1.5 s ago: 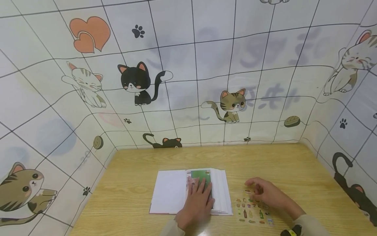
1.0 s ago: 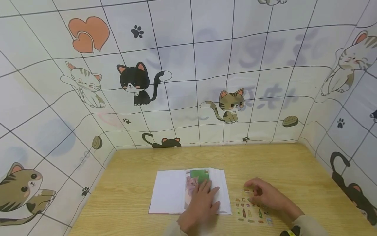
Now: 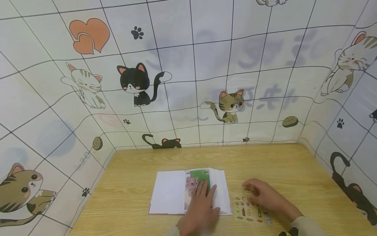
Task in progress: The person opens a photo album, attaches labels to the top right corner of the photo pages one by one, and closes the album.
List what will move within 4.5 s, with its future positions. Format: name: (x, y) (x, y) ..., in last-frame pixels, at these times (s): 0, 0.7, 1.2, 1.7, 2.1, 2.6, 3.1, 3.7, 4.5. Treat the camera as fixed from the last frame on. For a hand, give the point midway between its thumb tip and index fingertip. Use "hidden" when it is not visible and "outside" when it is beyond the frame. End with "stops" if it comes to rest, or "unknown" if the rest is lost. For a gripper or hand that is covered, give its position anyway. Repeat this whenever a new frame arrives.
left hand: (219, 197) (216, 197) (216, 197) (215, 197) (214, 193) (209, 189) (202, 184) (180, 180) (158, 186)
right hand: (246, 192) (221, 194) (218, 192) stops

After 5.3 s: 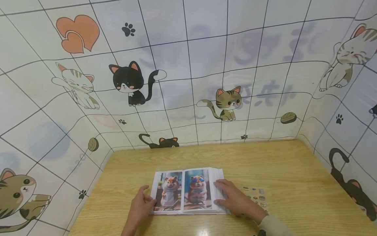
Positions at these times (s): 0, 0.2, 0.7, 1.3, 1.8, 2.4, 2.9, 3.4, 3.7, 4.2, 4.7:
clear sticker sheet: (255, 197) (255, 197) (255, 197) (255, 197) (255, 197) (255, 197) (255, 197) (255, 197) (255, 197) (247, 212) (247, 208)
left hand: (153, 193) (154, 194) (154, 195) (162, 190) (183, 191) (210, 197) (232, 210) (248, 224) stops
right hand: (216, 192) (216, 192) (216, 192) (218, 191) (234, 186) (247, 188) (249, 192) (250, 193) (250, 193) (248, 192) (250, 185)

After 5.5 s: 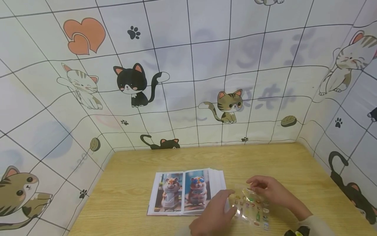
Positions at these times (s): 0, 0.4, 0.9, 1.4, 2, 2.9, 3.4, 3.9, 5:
clear sticker sheet: (250, 208) (250, 204) (247, 205) (243, 209) (242, 211) (241, 212) (240, 213) (240, 211) (246, 206)
small sticker label: hidden hidden hidden hidden hidden hidden (237, 193) (240, 194) (248, 186)
left hand: (238, 200) (235, 190) (235, 186) (233, 185) stops
right hand: (252, 186) (252, 185) (250, 184) (246, 185) (240, 192) (240, 192) (241, 194) (244, 195) (250, 186)

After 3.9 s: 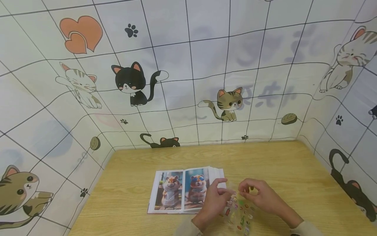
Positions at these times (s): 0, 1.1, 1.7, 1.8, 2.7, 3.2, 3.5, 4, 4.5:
clear sticker sheet: (240, 210) (245, 204) (247, 205) (248, 205) (246, 202) stops
small sticker label: (239, 193) (247, 184) (248, 184) (249, 183) (247, 181) (238, 179) (232, 178) (221, 177) (206, 175)
left hand: (231, 186) (233, 186) (236, 190) (236, 190) (234, 190) (218, 187) (205, 187) (192, 189) (192, 194)
right hand: (243, 193) (249, 184) (251, 184) (251, 183) (250, 180) (240, 178) (234, 177) (225, 175) (209, 172)

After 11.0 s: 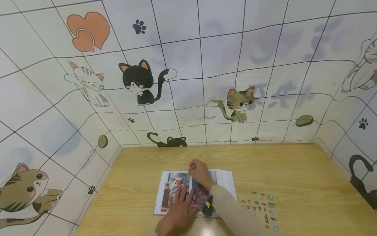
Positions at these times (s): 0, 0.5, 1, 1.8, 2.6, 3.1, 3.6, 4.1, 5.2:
right hand: (191, 168) (194, 166) (203, 168) (230, 175) (261, 183) (268, 190) (267, 196) stops

